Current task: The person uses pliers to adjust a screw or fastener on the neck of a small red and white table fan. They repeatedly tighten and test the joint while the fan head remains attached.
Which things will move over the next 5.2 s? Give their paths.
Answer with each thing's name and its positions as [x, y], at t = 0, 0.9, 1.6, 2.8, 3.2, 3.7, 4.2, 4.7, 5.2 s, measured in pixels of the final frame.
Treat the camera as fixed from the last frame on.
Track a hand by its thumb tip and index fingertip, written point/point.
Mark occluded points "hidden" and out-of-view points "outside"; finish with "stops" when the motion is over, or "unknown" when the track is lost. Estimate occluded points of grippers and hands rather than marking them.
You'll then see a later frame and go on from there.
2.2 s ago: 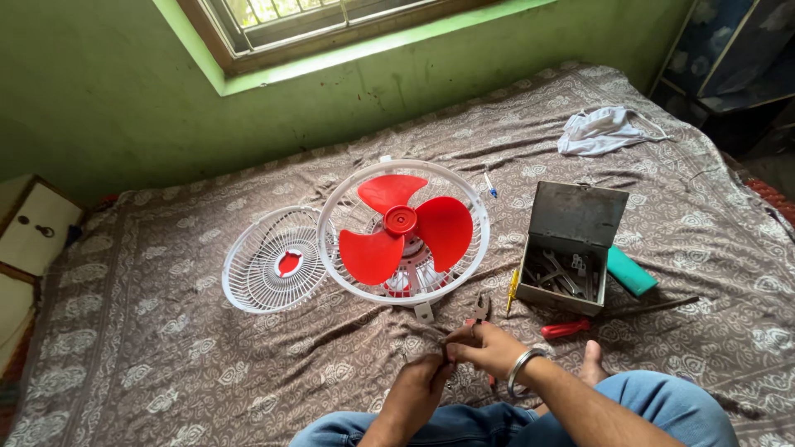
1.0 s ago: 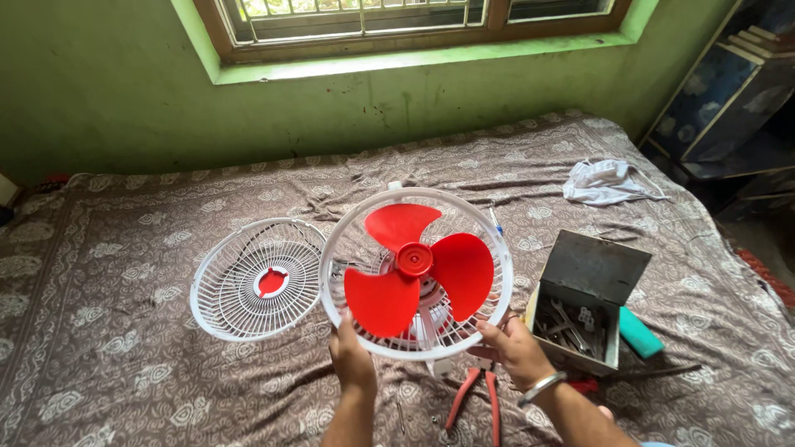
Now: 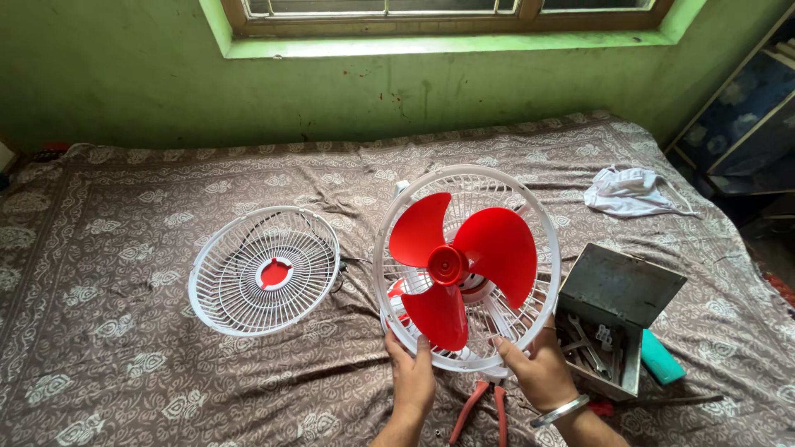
red and white table fan: [462, 269] [460, 272] [447, 278] [387, 301] [402, 301] [391, 307] [392, 303] [435, 296] [462, 273]
red-handled pliers: [486, 400] [486, 400] [486, 400] [489, 408] [506, 413] [533, 421] stops
left hand: [420, 336]/[391, 323] [424, 323]/[399, 313] [410, 325]/[397, 291] [371, 344]/[353, 310] [413, 346]/[364, 300] [429, 353]/[379, 302] [454, 362]/[400, 315] [500, 384]/[487, 366] [388, 325]/[386, 327]
right hand: [498, 340]/[521, 301] [499, 348]/[538, 302] [502, 352]/[536, 298] [485, 411]/[477, 380] [492, 432]/[500, 410] outside [443, 432]/[432, 431] [467, 405]/[465, 397] [491, 368]/[512, 354]

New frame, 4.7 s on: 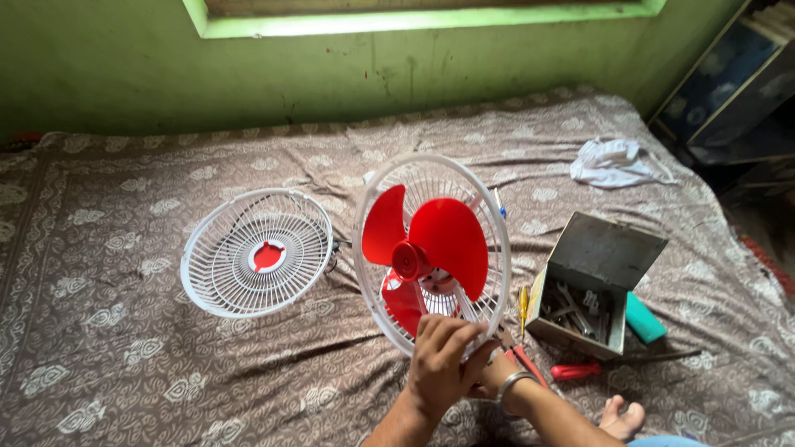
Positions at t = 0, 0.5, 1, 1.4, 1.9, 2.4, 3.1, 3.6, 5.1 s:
red and white table fan: [431, 257] [455, 239] [446, 237] [459, 245] [462, 249] [444, 247] [462, 247] [484, 254] [488, 253]
left hand: [493, 344]/[481, 326] [382, 297]/[380, 299] [382, 290]/[386, 282] [377, 286]/[378, 285] [406, 314]/[394, 297] [406, 320]/[394, 306] [397, 298]/[342, 264] [399, 294]/[378, 275] [399, 289]/[393, 277]
right hand: [460, 370]/[458, 364] [484, 332]/[503, 318] [497, 321]/[502, 319] [539, 307]/[529, 280] [546, 269]/[546, 247] [534, 260]/[538, 261] [547, 267]/[548, 241] [569, 248]/[563, 256] [580, 241]/[567, 251]

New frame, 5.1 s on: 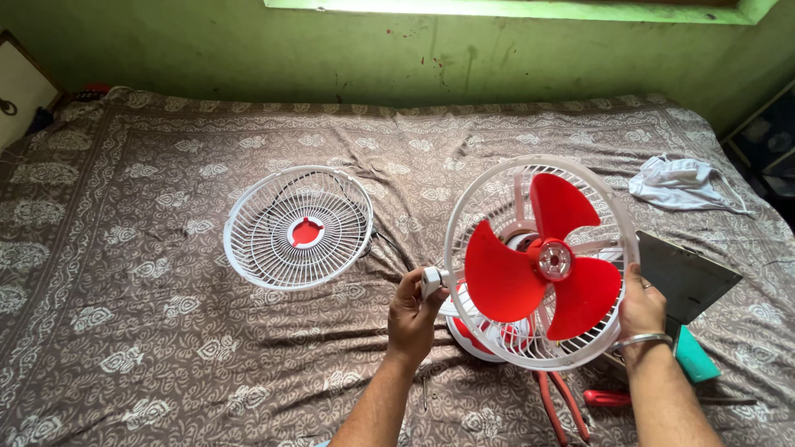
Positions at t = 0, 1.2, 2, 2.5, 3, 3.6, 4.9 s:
red and white table fan: [537, 264] [542, 262] [531, 263] [522, 253] [512, 250] [520, 252] [513, 253]
left hand: [443, 289]/[437, 275] [457, 293]/[439, 262] [463, 302]/[443, 275] [453, 295]/[430, 258] [445, 297]/[425, 273] [444, 303]/[417, 263] [429, 367]/[420, 374]
right hand: [635, 265]/[618, 273] [637, 266]/[611, 268] [641, 267]/[615, 270] [613, 283]/[595, 299] [569, 285]/[574, 306] [523, 313]/[569, 273] [519, 408]/[500, 399]

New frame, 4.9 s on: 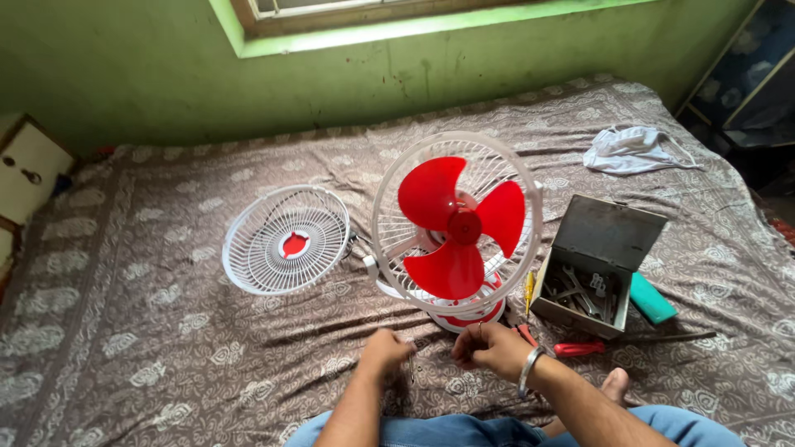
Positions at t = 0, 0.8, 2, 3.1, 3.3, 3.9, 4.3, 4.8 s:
left hand: [407, 345]/[400, 352] [408, 354]/[405, 346] [444, 330]/[439, 323] [416, 313]/[413, 312] [415, 315]/[414, 311] [424, 327]/[423, 315] [432, 330]/[430, 319] [433, 325]/[434, 321]
right hand: [476, 360]/[459, 355] [481, 363]/[472, 355] [457, 344]/[452, 343] [444, 340]/[445, 343] [445, 337]/[445, 342] [453, 345]/[450, 338] [448, 337]/[448, 331] [446, 342]/[445, 336]

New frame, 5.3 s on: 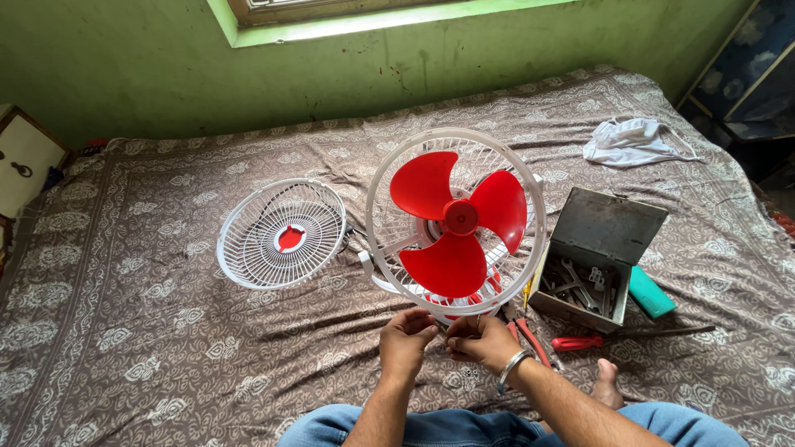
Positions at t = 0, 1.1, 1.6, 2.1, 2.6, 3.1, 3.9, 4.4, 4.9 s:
long metal screw: [441, 327] hidden hidden hidden hidden hidden [351, 273] stops
left hand: [434, 328]/[427, 313] [448, 341]/[449, 323] [459, 361]/[457, 323] [445, 347]/[445, 324] [440, 340]/[442, 329] [446, 343]/[446, 331] [341, 285]/[337, 278] stops
right hand: [452, 343]/[451, 336] [454, 338]/[463, 339] [457, 342]/[455, 325] [457, 340]/[450, 330] [456, 341]/[452, 335] [460, 333]/[450, 330] [452, 351]/[440, 349] stops

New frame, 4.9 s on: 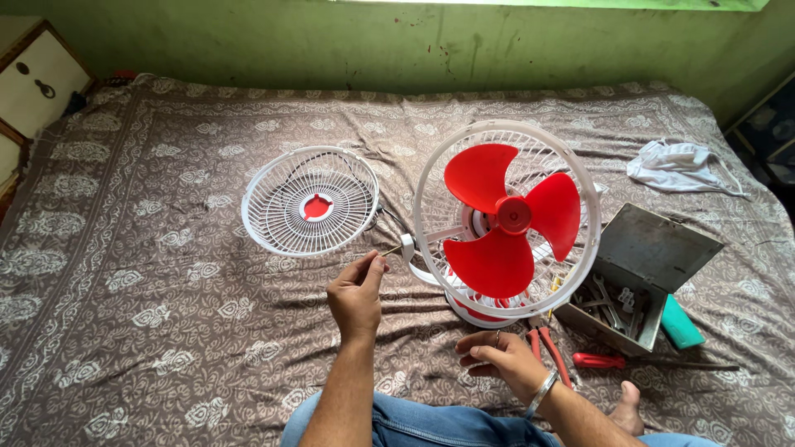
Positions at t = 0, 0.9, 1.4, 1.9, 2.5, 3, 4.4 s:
left hand: [378, 260]/[374, 252] [395, 250]/[394, 241] [457, 275]/[388, 230] [448, 275]/[394, 226] [451, 274]/[396, 229] [441, 272]/[393, 229] [424, 255]/[401, 235]
right hand: [474, 348]/[460, 344] [469, 353]/[456, 347] [467, 354]/[454, 347] [460, 357]/[449, 350] [492, 187]/[482, 128] [514, 138]/[513, 107] [560, 256]/[586, 231]

